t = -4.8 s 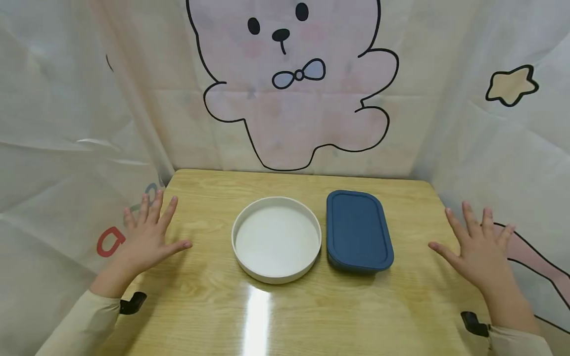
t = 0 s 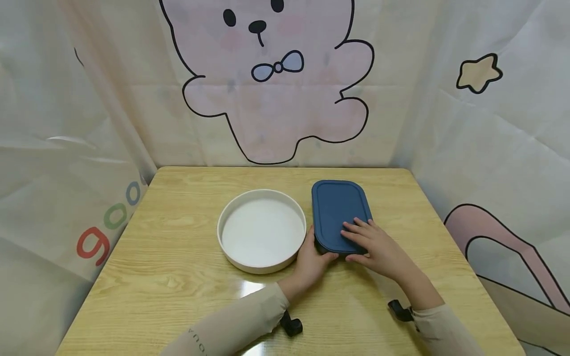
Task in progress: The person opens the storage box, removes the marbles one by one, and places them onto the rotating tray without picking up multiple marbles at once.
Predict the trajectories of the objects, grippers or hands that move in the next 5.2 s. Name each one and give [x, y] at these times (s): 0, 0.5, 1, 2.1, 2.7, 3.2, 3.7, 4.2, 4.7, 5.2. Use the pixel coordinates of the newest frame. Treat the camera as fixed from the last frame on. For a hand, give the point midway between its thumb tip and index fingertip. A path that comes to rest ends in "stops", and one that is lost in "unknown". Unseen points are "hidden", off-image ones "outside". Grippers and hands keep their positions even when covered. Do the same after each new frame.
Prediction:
dark blue box lid: [342, 217] [342, 217] [344, 217] [349, 209] [353, 200] [361, 189] [383, 190] [398, 190] [407, 193] [410, 200]
right hand: [349, 248] [345, 250] [348, 253] [357, 236] [369, 226] [385, 213] [413, 203] [436, 199] [451, 205] [456, 211]

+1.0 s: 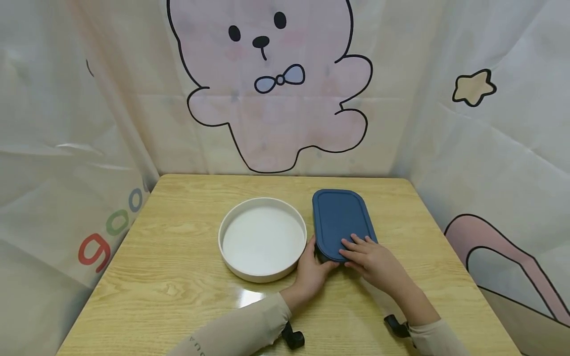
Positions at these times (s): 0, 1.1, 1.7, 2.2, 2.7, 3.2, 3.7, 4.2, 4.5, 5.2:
dark blue box lid: [344, 224] [349, 216] [353, 207] [361, 196] [382, 198] [396, 197] [403, 201] [406, 208] [405, 214] [401, 226]
left hand: [333, 245] [333, 248] [333, 248] [332, 248] [332, 247] [331, 248] [331, 247] [331, 242] [327, 234] [308, 229]
right hand: [348, 261] [357, 243] [369, 233] [385, 221] [411, 210] [434, 207] [449, 213] [454, 220] [455, 226] [440, 248]

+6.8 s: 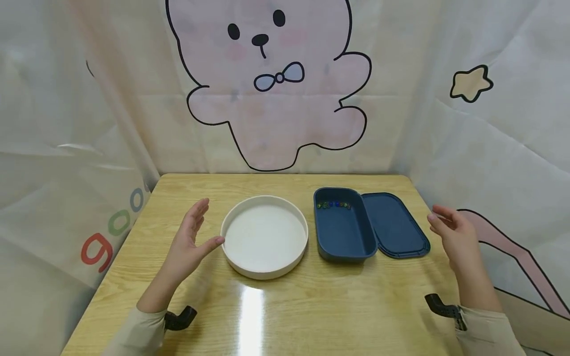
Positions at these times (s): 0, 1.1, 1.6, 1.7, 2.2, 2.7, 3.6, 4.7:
yellow-green glass marble: hidden hidden hidden hidden [320, 205] [320, 205] [320, 192] [276, 181]
left hand: [217, 220] [217, 224] [223, 232] [224, 233] [228, 238] stops
right hand: [436, 211] [349, 179] [334, 185] [331, 187] [324, 199] [322, 205] [323, 191] [280, 180]

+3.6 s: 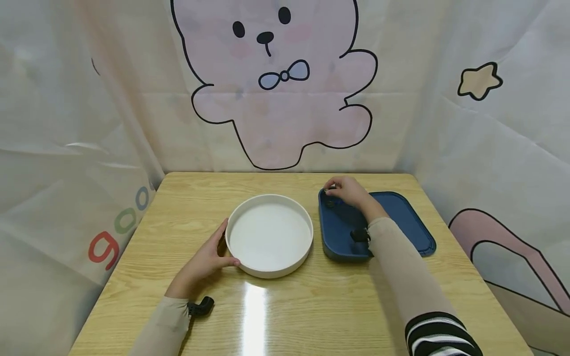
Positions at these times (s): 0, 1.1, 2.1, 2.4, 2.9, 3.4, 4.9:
yellow-green glass marble: [325, 191] [280, 180] [248, 200] [248, 205] [244, 215] [255, 216] [255, 216]
right hand: [328, 190] [285, 179] [257, 196] [257, 201] [255, 204] [257, 191] [324, 179]

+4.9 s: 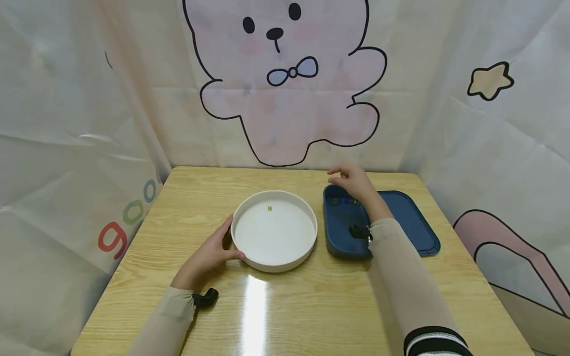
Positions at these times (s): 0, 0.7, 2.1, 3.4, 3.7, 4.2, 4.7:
green glass marble: hidden hidden [335, 202] [328, 180] [316, 178] [289, 175] [272, 184]
right hand: [331, 176] [338, 189] [338, 204] [328, 179] [316, 178] [293, 176] [275, 184]

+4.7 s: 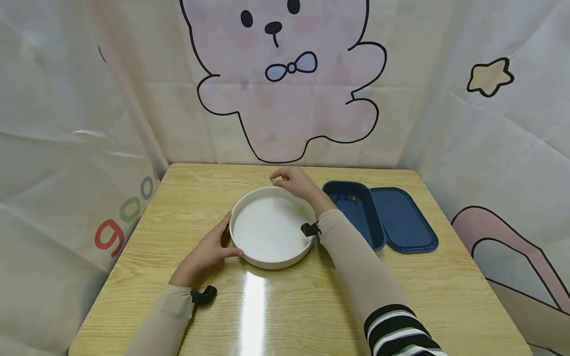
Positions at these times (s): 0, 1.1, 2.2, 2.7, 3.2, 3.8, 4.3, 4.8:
green glass marble: [273, 181] [284, 205] stops
small glass marble: hidden hidden hidden hidden hidden [327, 202] [328, 192] [328, 182]
right hand: [274, 181] [274, 187] [328, 181] [332, 191] [332, 200] [329, 202] [331, 193] [331, 183]

